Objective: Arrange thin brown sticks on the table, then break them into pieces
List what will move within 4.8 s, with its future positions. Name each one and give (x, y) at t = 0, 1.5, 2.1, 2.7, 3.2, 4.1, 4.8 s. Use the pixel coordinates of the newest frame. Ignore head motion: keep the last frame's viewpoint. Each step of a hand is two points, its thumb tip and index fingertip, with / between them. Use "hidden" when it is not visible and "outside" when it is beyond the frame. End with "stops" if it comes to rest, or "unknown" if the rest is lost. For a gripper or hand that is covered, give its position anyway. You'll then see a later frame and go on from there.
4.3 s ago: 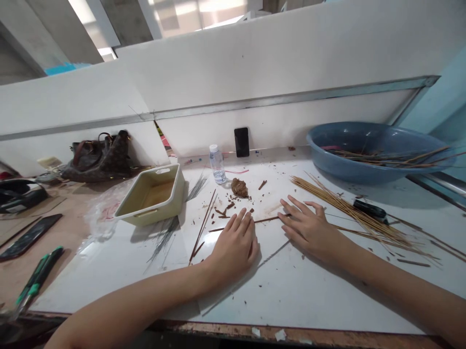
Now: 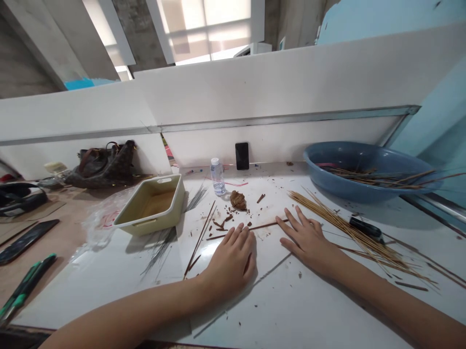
thin brown coated incense stick: (253, 229) (255, 241) (258, 243) (261, 236) (261, 233) stops
left hand: (254, 255)/(256, 234) (255, 259)/(260, 249) (256, 259)/(264, 247) (257, 260)/(266, 244) (255, 258)/(260, 236) (254, 255)/(257, 237) (255, 256)/(259, 233)
right hand: (283, 236)/(276, 221) (282, 242)/(271, 234) (285, 234)/(282, 235) (282, 248)/(271, 227) (278, 252)/(271, 230) (281, 245)/(274, 226) (282, 240)/(274, 224)

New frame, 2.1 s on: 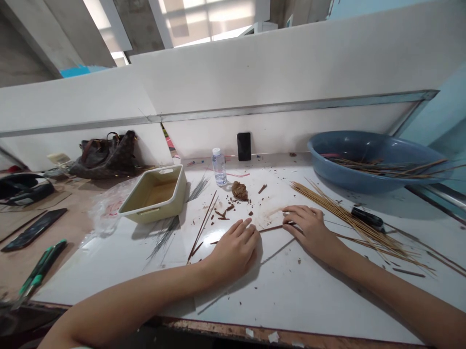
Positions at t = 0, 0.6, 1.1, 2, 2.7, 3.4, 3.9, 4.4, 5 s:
thin brown coated incense stick: (258, 232) (261, 226) (262, 222) stops
left hand: (256, 247)/(264, 235) (257, 248)/(267, 232) (256, 246)/(260, 226) (254, 244)/(258, 227) (255, 244)/(259, 223) (255, 245)/(260, 222) (253, 242)/(255, 222) (252, 240)/(254, 220) (253, 240)/(249, 219)
right hand: (285, 224)/(282, 225) (282, 237)/(272, 216) (278, 240)/(272, 220) (281, 234)/(275, 216) (282, 230)/(275, 215) (287, 224)/(277, 219) (285, 224)/(278, 212) (285, 223)/(280, 209) (288, 222)/(282, 218)

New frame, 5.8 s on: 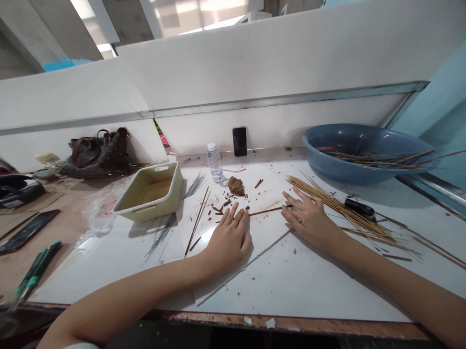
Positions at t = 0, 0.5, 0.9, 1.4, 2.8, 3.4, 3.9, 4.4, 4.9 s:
right hand: (284, 213)/(279, 213) (282, 215)/(276, 201) (282, 215)/(276, 200) (281, 215)/(275, 200) (278, 224)/(270, 203) (277, 225)/(269, 209) (280, 223)/(271, 211) (282, 221)/(272, 211) (283, 219)/(273, 208)

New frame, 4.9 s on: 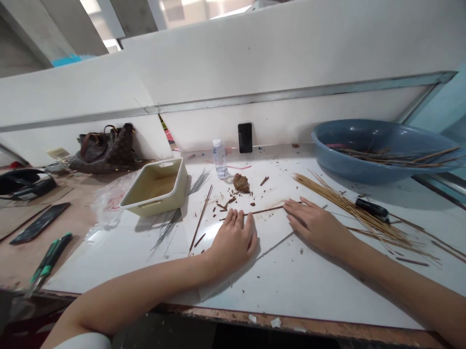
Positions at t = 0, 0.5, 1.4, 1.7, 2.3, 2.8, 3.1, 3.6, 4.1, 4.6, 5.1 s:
right hand: (290, 217)/(279, 206) (292, 214)/(281, 206) (293, 208)/(289, 210) (290, 212)/(284, 213) (279, 231)/(268, 213) (275, 237)/(271, 214) (277, 232)/(275, 209) (277, 229)/(273, 212) (279, 225)/(274, 212) (282, 223)/(273, 212) (284, 222)/(275, 215)

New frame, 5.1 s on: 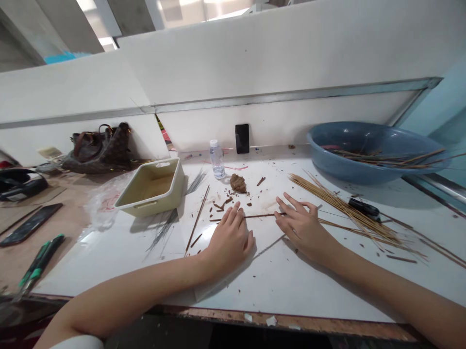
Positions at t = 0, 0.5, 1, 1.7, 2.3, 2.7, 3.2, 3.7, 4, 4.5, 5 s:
left hand: (251, 232)/(248, 217) (251, 231)/(245, 211) (251, 231)/(244, 211) (251, 231)/(246, 214) (249, 229)/(242, 209) stops
right hand: (279, 221)/(271, 215) (277, 222)/(272, 208) (281, 218)/(275, 207) (282, 217)/(277, 210) (279, 220)/(277, 202) (280, 219)/(278, 203) (282, 217)/(280, 202) (283, 216)/(279, 206) (282, 217)/(279, 203) stops

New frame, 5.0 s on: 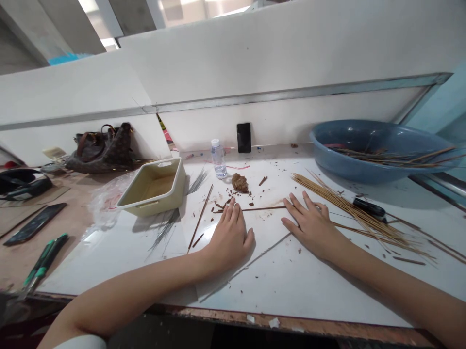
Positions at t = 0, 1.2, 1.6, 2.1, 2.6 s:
right hand: (285, 218)/(283, 202) (287, 218)/(283, 211) (286, 219)/(283, 208) (287, 218)/(283, 212) (278, 232)/(273, 211)

